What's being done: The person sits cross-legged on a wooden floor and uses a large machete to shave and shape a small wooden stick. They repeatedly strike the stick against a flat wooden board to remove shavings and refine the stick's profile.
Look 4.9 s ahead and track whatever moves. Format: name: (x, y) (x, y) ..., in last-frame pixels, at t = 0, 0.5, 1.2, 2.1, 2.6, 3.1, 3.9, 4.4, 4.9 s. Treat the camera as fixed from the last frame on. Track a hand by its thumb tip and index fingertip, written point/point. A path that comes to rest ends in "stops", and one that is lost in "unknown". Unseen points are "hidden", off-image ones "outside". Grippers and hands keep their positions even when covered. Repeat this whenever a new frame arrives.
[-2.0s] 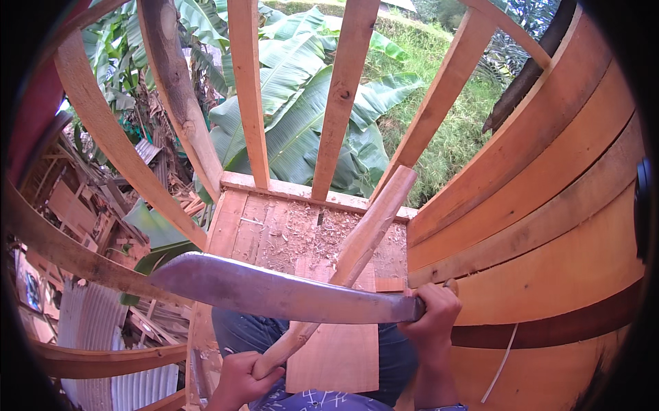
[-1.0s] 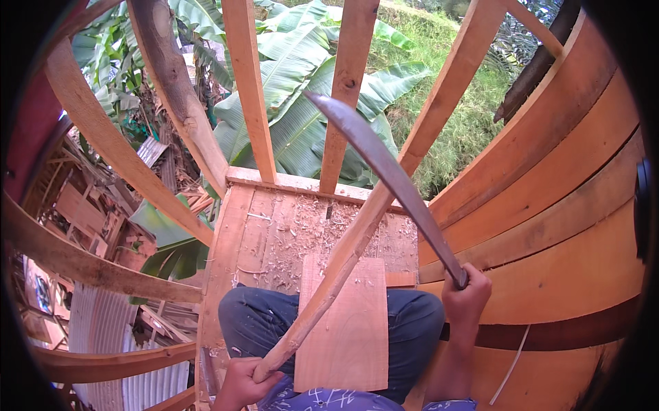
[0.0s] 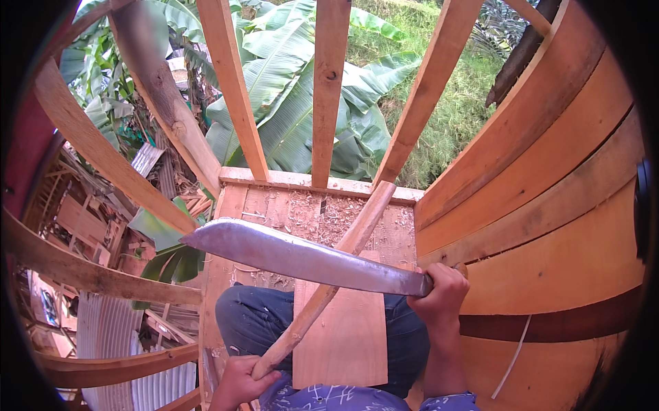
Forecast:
large machete: (324, 265) (319, 284) (301, 286) (305, 297) (320, 295) (312, 294) (301, 298) (318, 269) (347, 216)
carved wooden stick: (332, 283) (341, 270) (315, 268) (331, 280) (333, 274) (341, 278) (340, 278) (331, 293) (292, 325)
left hand: (279, 375)/(266, 372) (280, 371)/(266, 364) (267, 368)/(253, 364) (276, 375)/(264, 371) (281, 378)/(265, 376) (286, 378)/(269, 373) (287, 375)/(268, 374) (286, 380)/(273, 375) (283, 368)/(268, 370)
right hand: (415, 281)/(424, 281) (415, 280)/(425, 286) (393, 292)/(403, 294) (406, 302)/(413, 304) (421, 298)/(430, 303) (414, 292)/(426, 301) (410, 293)/(419, 299) (421, 278)/(429, 287) (390, 277)/(405, 283)

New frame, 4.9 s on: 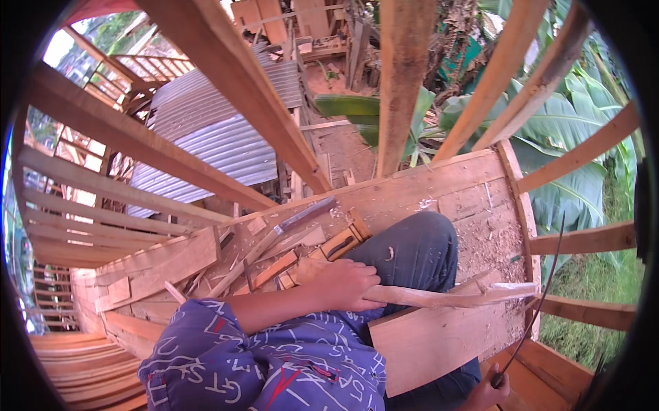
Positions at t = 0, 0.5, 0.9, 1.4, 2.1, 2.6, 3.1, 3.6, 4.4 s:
large machete: (541, 303) (566, 268) (539, 289) (508, 258) (506, 269) (506, 274) (516, 287) (476, 262) (438, 278)
carved wooden stick: (438, 299) (437, 294) (442, 294) (428, 302) (412, 300) (399, 303) (399, 302) (410, 296) (418, 292)
left hand: (382, 305)/(367, 288) (388, 304)/(372, 290) (370, 302)/(359, 286) (354, 299)/(347, 285) (340, 286)/(337, 272) (338, 279)/(336, 262) (338, 280)/(340, 264) (342, 282)/(331, 264) (351, 291)/(331, 274)
right hand: (498, 363)/(492, 375) (504, 331)/(499, 341) (475, 345)/(473, 354) (491, 340)/(493, 346) (465, 343)/(459, 353) (458, 345)/(453, 353) (454, 348)/(447, 360) (439, 347)/(436, 357) (485, 318)/(484, 330)

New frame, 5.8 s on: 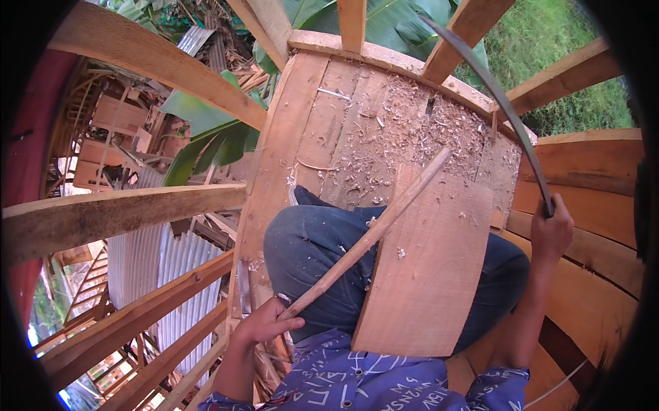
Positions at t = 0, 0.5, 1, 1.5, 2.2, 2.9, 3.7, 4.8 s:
large machete: (512, 115) (351, 222) (449, 123) (402, 146) (372, 207) (382, 206) (431, 108) (395, 32)
carved wooden stick: (362, 245) (348, 243) (350, 231) (336, 227) (322, 226) (345, 230) (340, 229) (332, 272)
left hand: (305, 324)/(282, 327) (306, 322)/(280, 331) (306, 320)/(276, 330) (305, 316)/(285, 331) (298, 315)/(273, 327) (310, 313)/(280, 320) (311, 310)/(290, 312) (336, 294)/(318, 303)
right hand: (544, 201)/(547, 209) (439, 211)/(448, 220) (512, 208)/(516, 211) (481, 182)/(486, 187) (442, 196)/(450, 198) (463, 193)/(469, 199) (487, 187)/(492, 184) (480, 150)/(485, 144)

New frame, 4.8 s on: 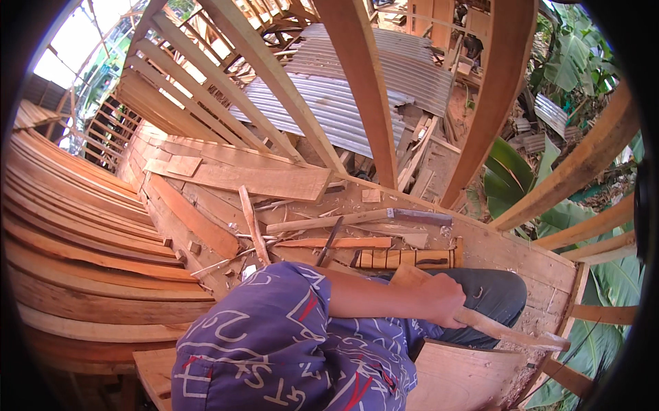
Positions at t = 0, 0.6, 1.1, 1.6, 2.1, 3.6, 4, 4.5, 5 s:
large machete: (582, 344) (575, 357) (569, 368) (493, 321) (502, 334) (542, 368) (527, 358) (520, 376) (517, 370)
carved wooden stick: (484, 325) (487, 325) (487, 327) (474, 324) (470, 318) (482, 307) (487, 302) (495, 308) (472, 334)
left hand: (461, 327)/(444, 306) (463, 326)/(447, 307) (457, 325)/(438, 302) (443, 315)/(426, 284) (440, 311)/(426, 282) (443, 306)/(429, 279) (447, 301)/(434, 276) (447, 309)/(447, 290) (454, 308)/(486, 287)
right hand: (506, 404)/(506, 408) (511, 404)/(509, 408) (512, 402)/(507, 406) (500, 378)/(499, 383) (506, 386)/(500, 393) (495, 410)/outside (492, 406)/(491, 407) (481, 410)/outside (482, 406)/(481, 407)

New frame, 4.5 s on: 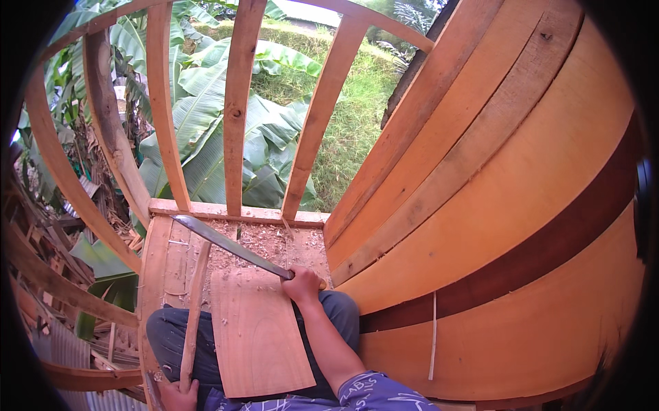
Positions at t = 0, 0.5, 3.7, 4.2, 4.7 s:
large machete: (242, 252) (238, 258) (256, 249) stops
carved wooden stick: (194, 316) (217, 335) (141, 357) (206, 344) (222, 338)
small curved knife: hidden hidden hidden (324, 284) (334, 258)
left hand: (198, 382)/(187, 384) (186, 388)/(160, 365) (144, 285)/(128, 255) (212, 391)/(188, 360) (218, 410)/(197, 392)
right hand: (285, 272)/(288, 272) (280, 274)/(283, 273) (463, 392)/(473, 378) (328, 322)/(335, 312) (332, 275)/(337, 269)

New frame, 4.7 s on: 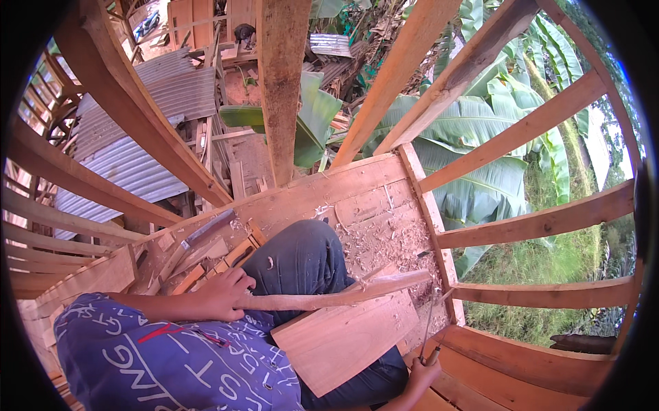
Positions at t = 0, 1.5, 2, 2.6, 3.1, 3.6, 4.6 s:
carved wooden stick: (329, 300) (325, 295) (325, 295) (325, 295) (325, 295) (325, 295) (311, 281)
small curved knife: (433, 356) (413, 312) (418, 309) (424, 310) (430, 307) (441, 299) (322, 297)
right hand: (418, 360)/(424, 361) (406, 315)/(413, 315) (412, 313)/(417, 316) (418, 313)/(420, 317) (426, 308)/(425, 315) (435, 308)/(437, 309) (336, 317)/(352, 323)

